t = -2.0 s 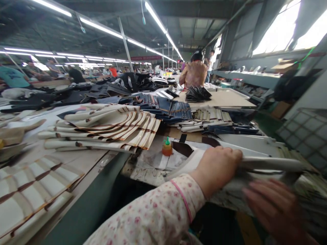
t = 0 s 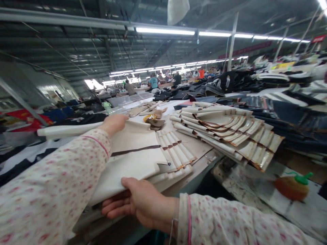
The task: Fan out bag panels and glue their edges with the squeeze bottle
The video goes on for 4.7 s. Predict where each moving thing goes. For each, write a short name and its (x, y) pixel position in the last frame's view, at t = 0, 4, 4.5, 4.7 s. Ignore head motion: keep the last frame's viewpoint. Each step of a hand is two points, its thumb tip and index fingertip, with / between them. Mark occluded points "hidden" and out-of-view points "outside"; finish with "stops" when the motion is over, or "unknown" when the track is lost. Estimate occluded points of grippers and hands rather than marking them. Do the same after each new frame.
cream bag panel with brown stripe: (130, 151) (158, 160) stops
cream bag panel with brown stripe and dark edge: hidden (129, 152) (141, 159) (139, 164)
left hand: (124, 117)/(127, 121) (118, 130)/(122, 130) (142, 163)/(145, 150) (140, 166)/(144, 151)
right hand: (130, 184)/(107, 199) (133, 169)/(111, 186) (120, 177)/(108, 202) (141, 159)/(143, 164)

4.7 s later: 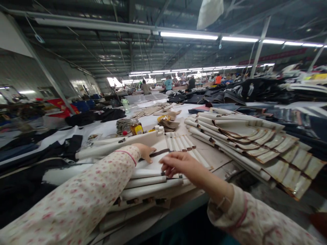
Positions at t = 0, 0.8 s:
right hand: (160, 159)/(161, 165) (170, 162)/(170, 162)

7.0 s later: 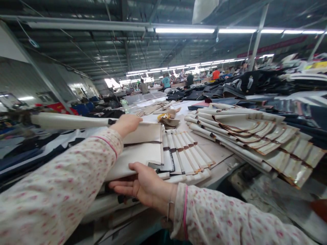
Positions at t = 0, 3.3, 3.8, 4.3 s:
cream bag panel with brown stripe: (133, 146) (132, 163) stops
glue squeeze bottle with green nozzle: (318, 211) (231, 152) (237, 151) hidden
right hand: (133, 168)/(122, 171) (231, 143)/(227, 143) (235, 145)/(230, 143) unknown

